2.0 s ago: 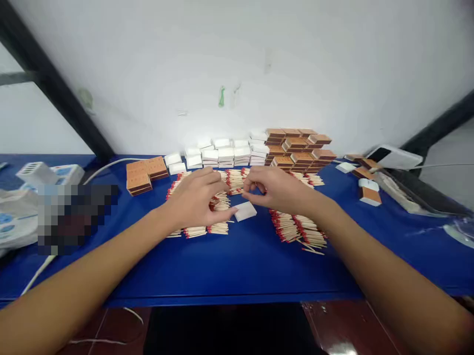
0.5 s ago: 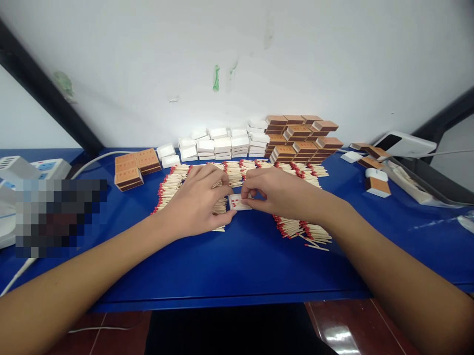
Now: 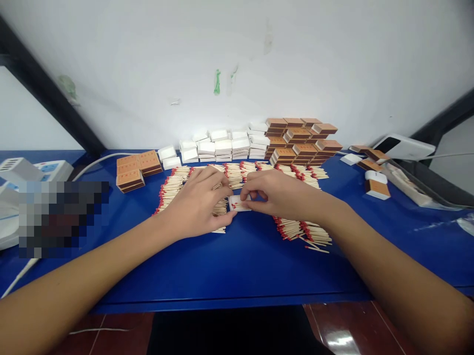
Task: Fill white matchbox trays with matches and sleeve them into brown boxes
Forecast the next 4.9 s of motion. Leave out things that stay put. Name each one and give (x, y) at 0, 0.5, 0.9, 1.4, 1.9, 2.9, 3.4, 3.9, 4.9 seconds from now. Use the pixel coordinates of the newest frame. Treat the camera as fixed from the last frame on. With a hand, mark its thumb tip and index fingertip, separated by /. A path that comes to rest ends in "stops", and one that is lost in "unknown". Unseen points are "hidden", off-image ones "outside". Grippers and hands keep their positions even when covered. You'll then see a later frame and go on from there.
right hand: (245, 203)/(245, 207) (250, 204)/(249, 210) (243, 206)/(250, 208) (242, 205)/(250, 209) (244, 206)/(250, 209) (242, 204)/(245, 206) (257, 178)/(259, 182) (253, 179)/(254, 183) (254, 179)/(258, 185)

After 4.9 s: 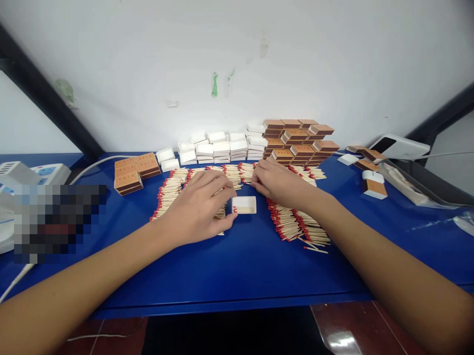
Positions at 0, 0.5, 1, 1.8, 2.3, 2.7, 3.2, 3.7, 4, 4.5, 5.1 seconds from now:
white matchbox tray: (244, 205) (238, 194) (237, 197) (247, 217) (244, 214) (240, 206) (242, 213) stops
small bunch of red-tipped matches: (244, 210) (238, 199) (237, 201) (247, 221) (244, 218) (240, 210) (242, 217) (241, 215) (241, 215) (241, 215) hidden
red-tipped match: hidden hidden hidden hidden hidden (243, 189) (238, 196) (238, 198) (238, 199) (239, 199) (239, 209)
left hand: (235, 208)/(236, 200) (231, 201)/(231, 191) (232, 203)/(229, 192) (241, 223)/(236, 213) (238, 220)/(235, 211) (234, 212)/(230, 204) (237, 218)/(233, 210) stops
right hand: (252, 180)/(256, 187) (243, 184)/(251, 192) (240, 189)/(242, 197) (243, 185)/(241, 187) (243, 191)/(245, 194) (249, 188)/(254, 191) (244, 196)/(245, 199) (244, 193)/(247, 200) (244, 197)/(247, 202) (243, 197)/(248, 202) (242, 200)/(246, 205)

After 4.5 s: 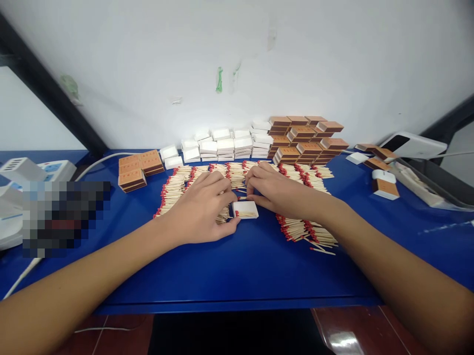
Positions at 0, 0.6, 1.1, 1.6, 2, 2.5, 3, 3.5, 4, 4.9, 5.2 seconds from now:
red-tipped match: (243, 197) (243, 207) hidden hidden hidden hidden hidden hidden hidden hidden hidden
red-tipped match: hidden hidden (244, 193) (243, 207) (243, 207) hidden hidden hidden hidden hidden hidden
right hand: (247, 195)/(251, 201) (246, 199)/(250, 204) (247, 192)/(252, 194) (250, 205)/(255, 208) (247, 205)/(252, 208) (255, 179)/(256, 183) (256, 179)/(257, 184) (250, 187)/(255, 192) (245, 193)/(244, 198) (243, 190)/(246, 195) (248, 187)/(255, 191)

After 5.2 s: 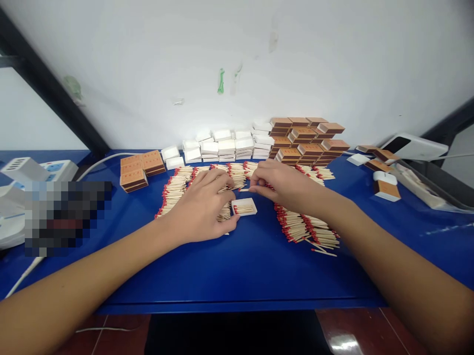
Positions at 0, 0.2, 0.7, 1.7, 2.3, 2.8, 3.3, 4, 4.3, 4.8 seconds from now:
red-tipped match: hidden (240, 190) (240, 190) (242, 204) (243, 203) (243, 202) hidden hidden hidden hidden
red-tipped match: hidden hidden hidden hidden hidden hidden (252, 190) (250, 192) (243, 205) (244, 205)
right hand: (249, 187)/(257, 192) (252, 190)/(260, 194) (245, 188)/(237, 192) (247, 201)/(252, 204) (248, 202)/(251, 204) (245, 199)/(250, 204) (255, 182)/(262, 188) (252, 188)/(260, 193) (247, 203)/(253, 206) (251, 199)/(257, 200)

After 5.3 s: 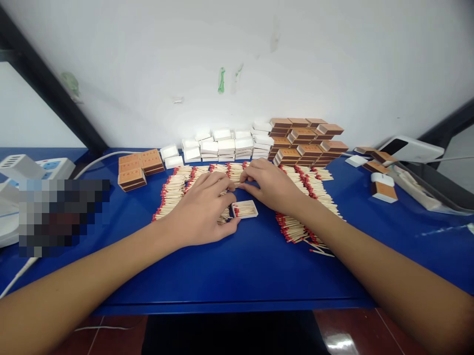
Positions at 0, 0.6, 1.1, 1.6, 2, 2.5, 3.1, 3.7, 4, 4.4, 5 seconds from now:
red-tipped match: (238, 184) (245, 195) hidden hidden hidden hidden hidden hidden hidden hidden hidden
red-tipped match: hidden hidden hidden (239, 191) (239, 193) (245, 199) (242, 203) hidden hidden hidden hidden
red-tipped match: hidden hidden hidden hidden hidden hidden hidden (237, 191) (239, 191) (242, 191) (243, 201)
right hand: (241, 183)/(243, 187) (250, 195)/(256, 199) (245, 187)/(237, 190) (242, 189)/(244, 193) (244, 190)/(248, 195) (252, 196)/(259, 201) (249, 201)/(253, 206) (245, 189)/(245, 193) (246, 191)/(250, 194) (249, 189)/(257, 194) (248, 201)/(254, 203)

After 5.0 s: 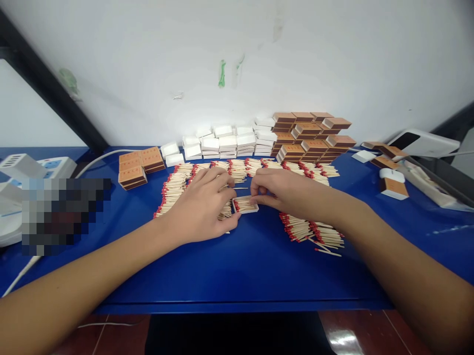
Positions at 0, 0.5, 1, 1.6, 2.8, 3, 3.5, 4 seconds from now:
right hand: (251, 199)/(257, 200) (246, 188)/(239, 187) (244, 187)/(237, 185) (244, 187)/(249, 192) (247, 185)/(245, 187) (244, 184)/(236, 184) (242, 183)/(241, 187) (254, 188)/(259, 193)

